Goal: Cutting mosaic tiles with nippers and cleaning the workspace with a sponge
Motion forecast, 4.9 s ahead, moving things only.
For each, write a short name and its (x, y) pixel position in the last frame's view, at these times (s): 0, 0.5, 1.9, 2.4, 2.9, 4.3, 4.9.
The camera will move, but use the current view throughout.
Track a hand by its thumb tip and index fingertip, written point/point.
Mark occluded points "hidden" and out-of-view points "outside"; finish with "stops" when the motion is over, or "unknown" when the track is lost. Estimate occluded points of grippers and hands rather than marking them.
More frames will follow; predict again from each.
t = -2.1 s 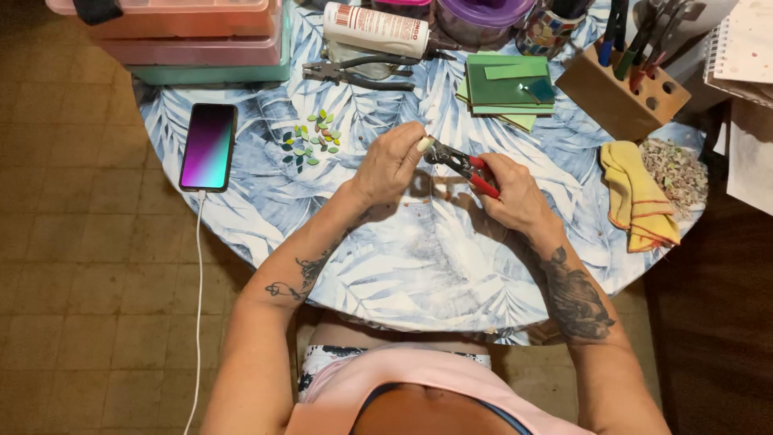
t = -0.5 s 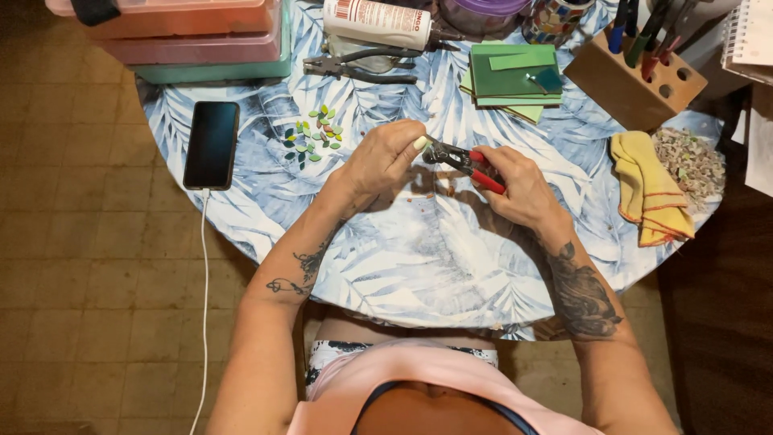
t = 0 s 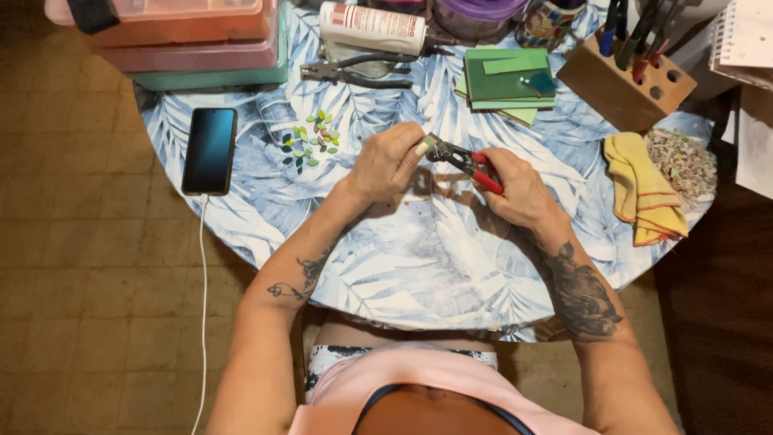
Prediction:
red-handled tile nippers: (463, 162) (461, 165) (460, 165) (461, 166) (526, 121) (465, 163) (461, 167)
right hand: (479, 189)/(476, 157) (481, 184)/(480, 169) (478, 194)/(470, 155) (478, 188)/(474, 169) (528, 153)/(531, 131) (483, 195)/(478, 159) (481, 199)/(474, 160)

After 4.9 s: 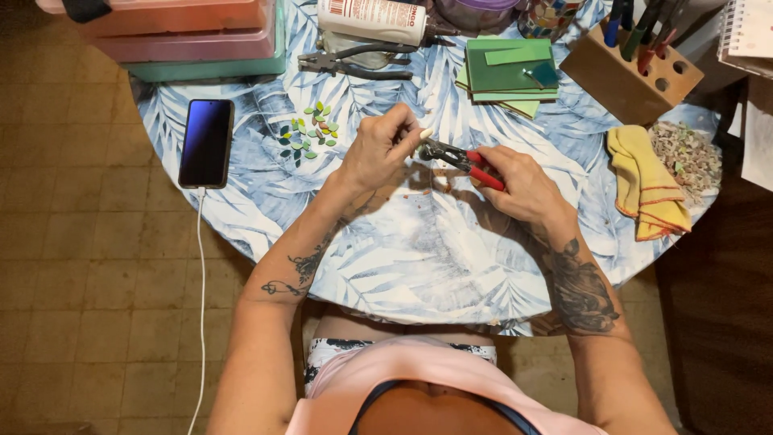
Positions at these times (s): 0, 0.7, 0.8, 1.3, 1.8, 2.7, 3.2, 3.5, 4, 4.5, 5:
left hand: (425, 130)/(412, 137) (424, 129)/(415, 140) (414, 119)/(412, 140) (419, 136)/(419, 146) (416, 134)/(419, 145) (414, 143)/(419, 146) (414, 133)/(416, 148) (420, 135)/(423, 146) (420, 135)/(423, 147) (420, 137)/(422, 147) (416, 144)/(422, 149)

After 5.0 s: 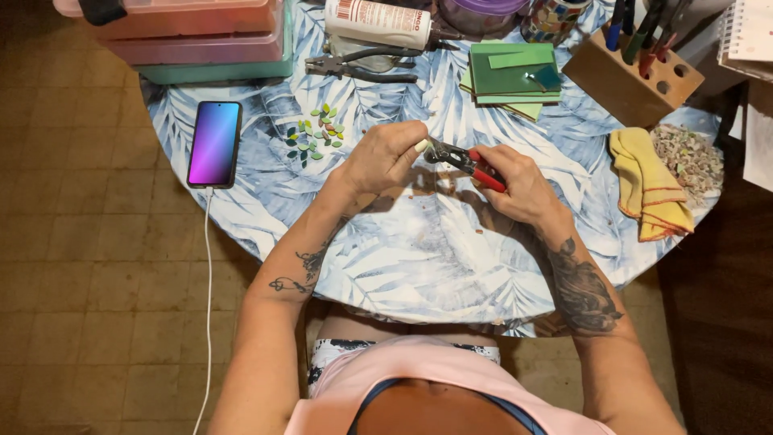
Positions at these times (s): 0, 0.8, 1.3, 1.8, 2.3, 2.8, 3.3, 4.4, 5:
red-handled tile nippers: (464, 162) (469, 159) (468, 161) (472, 158) (470, 156) (468, 157) (468, 159) (468, 160) (493, 136)
small light green leaf-shaped tile piece: (428, 144) (435, 140) hidden hidden hidden hidden (431, 142) (431, 145) (458, 139)
right hand: (480, 189)/(473, 150) (486, 185)/(479, 150) (485, 186)/(478, 150) (491, 182)/(482, 156) (487, 183)/(481, 143) (483, 187)/(476, 144) (484, 188)/(476, 145) (486, 185)/(475, 159) (479, 169)/(469, 147)

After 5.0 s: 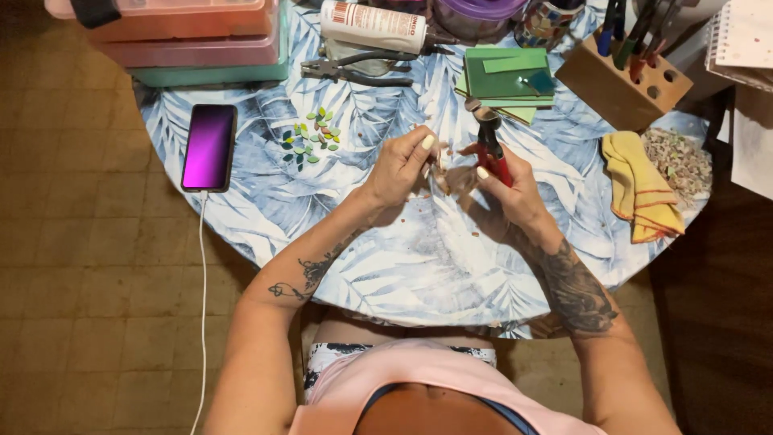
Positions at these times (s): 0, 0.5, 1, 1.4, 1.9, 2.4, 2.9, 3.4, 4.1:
red-handled tile nippers: (489, 139) (551, 116) (564, 107) (555, 105) (549, 102) (537, 97) (504, 134) (509, 144) (493, 147)
small light green leaf-shaped tile piece: (454, 142) (476, 137) (455, 135) (439, 134) (419, 132) (407, 120) (459, 155) (483, 151) (484, 149)
left hand: (430, 139)/(435, 159) (437, 147)/(438, 138) (471, 136)/(468, 131) (470, 141)/(469, 133) (413, 124)/(420, 118) (395, 116)/(412, 115) (453, 153)/(454, 147) (473, 153)/(465, 145) (478, 147)/(474, 145)
right hand: (476, 171)/(465, 150) (526, 145)/(516, 120) (536, 136)/(531, 114) (529, 137)/(524, 115) (520, 138)/(516, 111) (508, 130)/(504, 106) (462, 175)/(483, 137) (483, 171)/(494, 145) (484, 170)/(498, 140)

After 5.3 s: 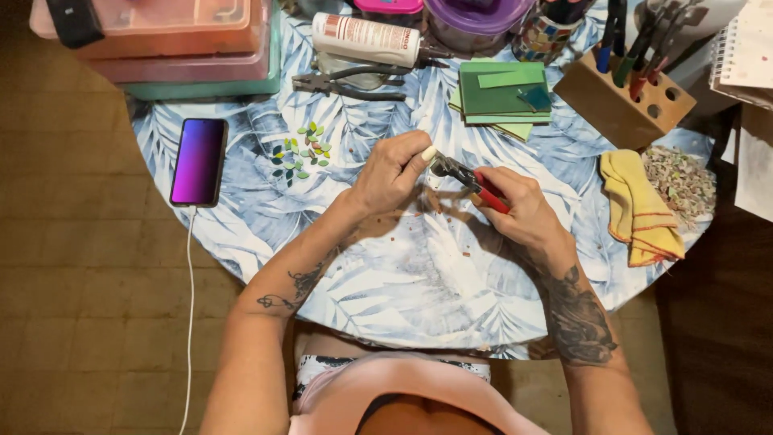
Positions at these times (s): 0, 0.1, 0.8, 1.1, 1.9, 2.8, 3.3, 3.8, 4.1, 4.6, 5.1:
left hand: (431, 149)/(425, 165) (429, 148)/(423, 164) (424, 154)/(416, 171) (421, 156)/(413, 172) (421, 157)/(415, 173) (418, 156)/(416, 170) (415, 161)/(422, 167) (417, 167)/(425, 167) (416, 166)/(424, 168) (412, 157)/(417, 170) (420, 164)/(417, 174)

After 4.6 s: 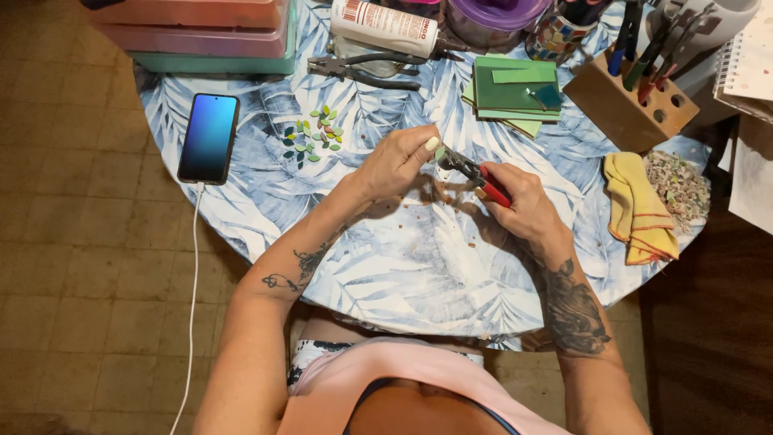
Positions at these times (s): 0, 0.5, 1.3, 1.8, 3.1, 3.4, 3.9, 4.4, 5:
red-handled tile nippers: (472, 173) (473, 174) (471, 175) (470, 177) (503, 168) (499, 169) (507, 160) (501, 166) (499, 165)
small light green leaf-shaped tile piece: (440, 155) hidden hidden hidden (472, 174) (471, 179) (473, 170) (471, 176) hidden
left hand: (433, 141)/(436, 155) (441, 149)/(436, 159) (437, 152)/(436, 159) (436, 154)/(437, 161) (467, 167)/(469, 189) (473, 176)/(470, 191) (468, 172)/(467, 183) (468, 180)/(463, 190) (459, 178)/(459, 188)
right hand: (485, 204)/(480, 168) (487, 202)/(483, 169) (482, 203)/(478, 167) (482, 207)/(476, 169) (473, 189)/(481, 169) (473, 195)/(477, 171) (466, 193)/(488, 161) (473, 193)/(484, 165) (481, 192)/(482, 165)

